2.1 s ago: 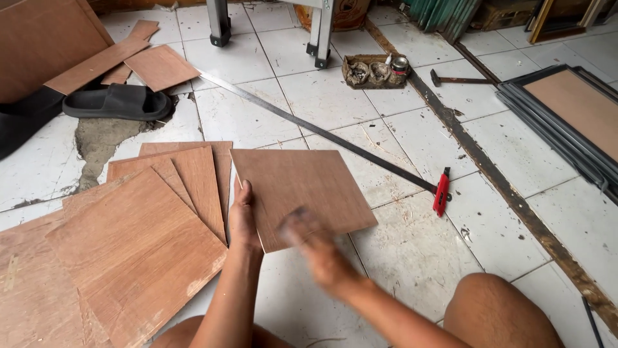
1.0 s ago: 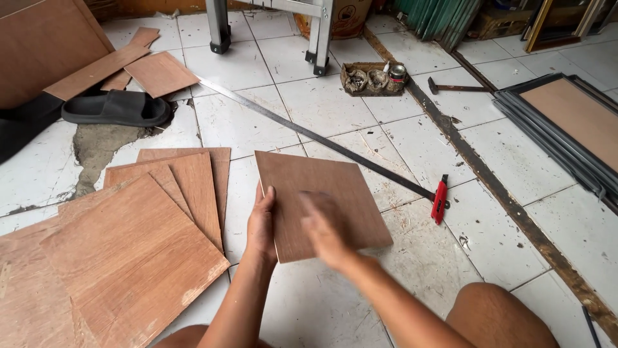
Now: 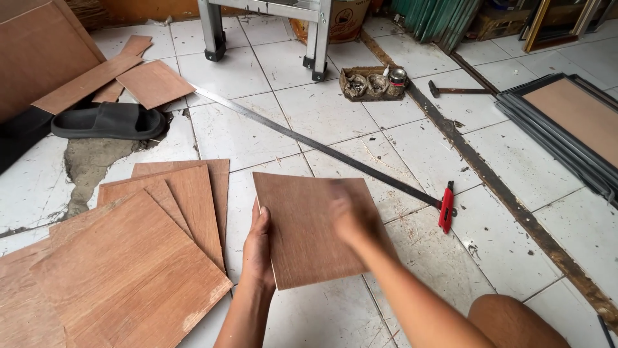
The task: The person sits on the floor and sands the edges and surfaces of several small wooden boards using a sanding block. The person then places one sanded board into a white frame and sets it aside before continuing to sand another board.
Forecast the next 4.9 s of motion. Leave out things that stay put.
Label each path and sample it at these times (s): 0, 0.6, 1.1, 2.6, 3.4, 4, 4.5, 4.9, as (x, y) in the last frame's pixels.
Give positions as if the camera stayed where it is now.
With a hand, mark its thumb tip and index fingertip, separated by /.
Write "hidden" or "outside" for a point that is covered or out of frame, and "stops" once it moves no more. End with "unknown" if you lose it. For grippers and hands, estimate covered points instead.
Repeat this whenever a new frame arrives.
small plywood board: (319, 227) (321, 223) (311, 221) (308, 221) (300, 223) (304, 225) (306, 221) (317, 227)
piece of sandpaper: (337, 189) (308, 180) (335, 173) (299, 210) (328, 244) (354, 241) (361, 240) (349, 210)
left hand: (263, 213)/(259, 197) (267, 209)/(263, 193) (261, 211)/(256, 193) (254, 211)/(246, 194) (250, 217)/(239, 198) (251, 221)/(236, 203) (254, 215)/(242, 199) (265, 216)/(256, 199)
right hand: (347, 197)/(338, 179) (312, 199)/(299, 179) (336, 191)/(323, 172) (309, 230)/(295, 219) (327, 268)/(313, 241) (368, 268)/(352, 237) (370, 262)/(352, 235) (353, 233)/(339, 206)

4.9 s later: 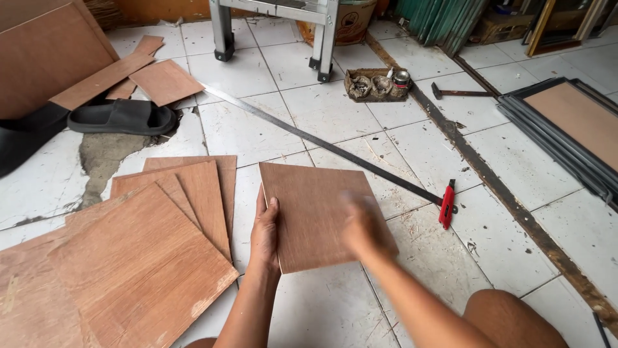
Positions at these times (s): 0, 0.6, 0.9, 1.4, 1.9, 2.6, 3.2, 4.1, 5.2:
small plywood board: (323, 215) (322, 211) (325, 211) (315, 185) (392, 151) (308, 223) (324, 231) (315, 229) (297, 220)
piece of sandpaper: (353, 199) (357, 174) (335, 165) (409, 182) (439, 167) (271, 228) (293, 214) (339, 171) (304, 245)
left hand: (274, 202)/(265, 187) (281, 199)/(271, 182) (282, 196)/(275, 181) (256, 189)/(242, 172) (308, 200)/(303, 177) (245, 193)/(261, 192) (252, 187)/(262, 184) (257, 186)/(256, 172) (239, 197)/(226, 174)
right hand: (357, 221)/(343, 196) (362, 191)/(351, 171) (345, 184)/(328, 160) (412, 192)/(414, 181) (448, 188)/(440, 139) (270, 251)/(260, 223) (283, 236)/(279, 204) (343, 183)/(339, 166) (322, 264)/(295, 252)

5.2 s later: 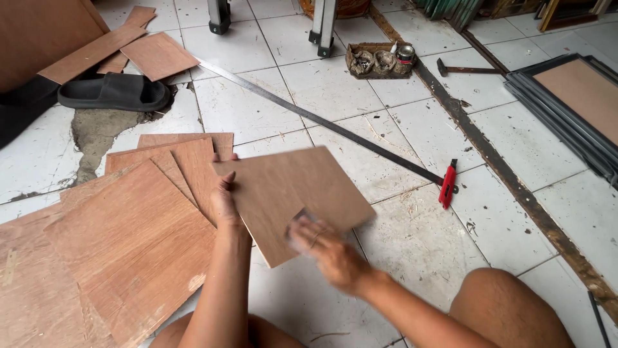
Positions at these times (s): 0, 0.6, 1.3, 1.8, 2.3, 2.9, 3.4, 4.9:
small plywood board: (292, 200) (287, 200) (289, 202) (299, 205) (315, 210) (324, 218) stops
piece of sandpaper: (299, 225) (345, 210) (351, 211) (295, 237) (334, 212) (305, 210) (313, 190) hidden
left hand: (233, 177)/(219, 153) (232, 181)/(211, 156) (234, 187)/(211, 163) (246, 193)/(227, 162) (258, 192)/(238, 162) (257, 171)/(256, 155) (238, 169)/(253, 155) (245, 168)/(263, 153)
right hand: (317, 244)/(289, 232) (347, 223)/(334, 208) (346, 225)/(347, 202) (300, 262)/(283, 230) (323, 224)/(323, 202) (274, 250)/(281, 203) (316, 191)/(322, 166) (301, 192)/(313, 175)

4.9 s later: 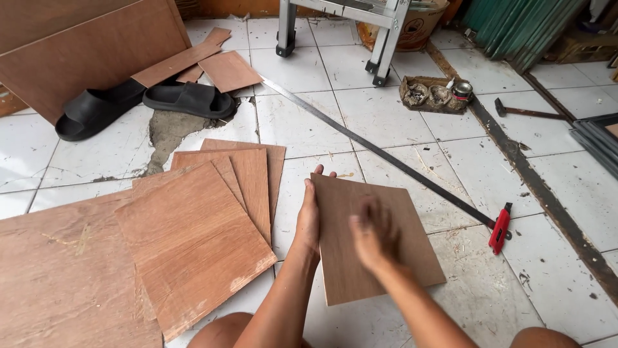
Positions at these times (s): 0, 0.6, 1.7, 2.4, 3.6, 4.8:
small plywood board: (373, 237) (367, 233) (360, 211) (341, 213) (343, 214) (379, 243)
piece of sandpaper: hidden (315, 217) (347, 156) hidden (379, 190) (485, 285)
plywood board with scuffed corner: (195, 244) (195, 244) (195, 244) (195, 244) (195, 244) (148, 320)
left hand: (305, 180)/(320, 168) (284, 180)/(310, 168) (307, 183)/(301, 164) (292, 177)/(298, 178) (291, 178)/(293, 183) (417, 218)/(396, 179)
right hand: (352, 211)/(364, 196) (319, 235)/(309, 206) (349, 173)/(346, 145) (364, 181)/(360, 167) (363, 206)/(368, 212) (463, 266)/(432, 259)

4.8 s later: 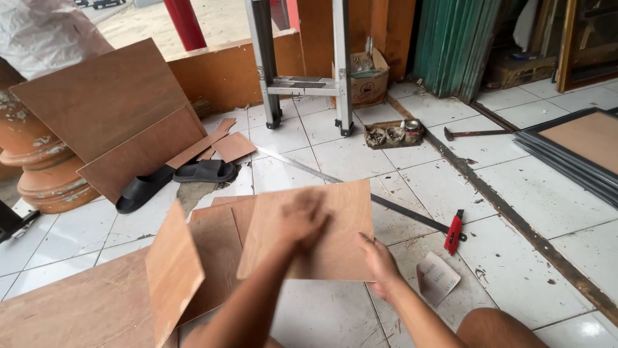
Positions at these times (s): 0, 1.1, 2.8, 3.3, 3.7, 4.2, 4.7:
small plywood board: (311, 232) (321, 221) hidden hidden hidden (316, 232) (325, 239)
white picture frame: hidden hidden outside outside (447, 203) (332, 247) (329, 251)
left hand: (330, 212)/(321, 192) (283, 226)/(286, 234) unknown
right hand: (362, 237)/(350, 240) (392, 226)/(395, 223) unknown

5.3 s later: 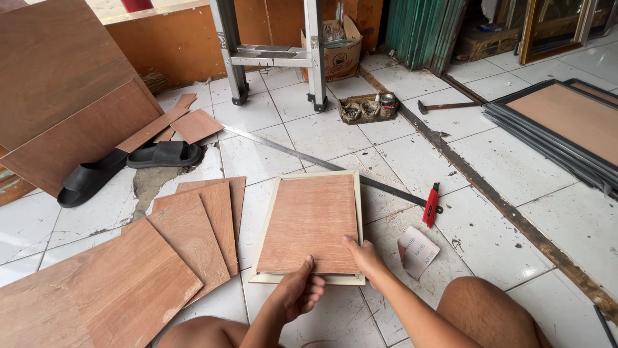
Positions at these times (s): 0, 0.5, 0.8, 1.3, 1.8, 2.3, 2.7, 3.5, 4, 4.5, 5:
white picture frame: (309, 228) (306, 229) (314, 230) (314, 227) (312, 221) (311, 219) (310, 220) (321, 226) (322, 225) (318, 223) (315, 220)
left hand: (305, 253)/(321, 283) (243, 246)/(239, 256) (268, 253)/(265, 261) (277, 257)/(268, 260) (274, 256)/(261, 255) (269, 250)/(271, 249) (262, 234)/(268, 244) (273, 237)/(276, 241) (273, 236)/(278, 242) (271, 236)/(276, 241) (265, 235)/(274, 249)
right hand: (347, 239)/(350, 251) (341, 237)/(354, 245) (350, 236)/(358, 241) (358, 233)/(357, 235) (353, 233)/(360, 229) (357, 234)/(358, 233) (350, 210)/(354, 208) (361, 153)/(361, 155) (365, 149)/(379, 131) (360, 143)/(358, 141) (374, 149)/(374, 156)

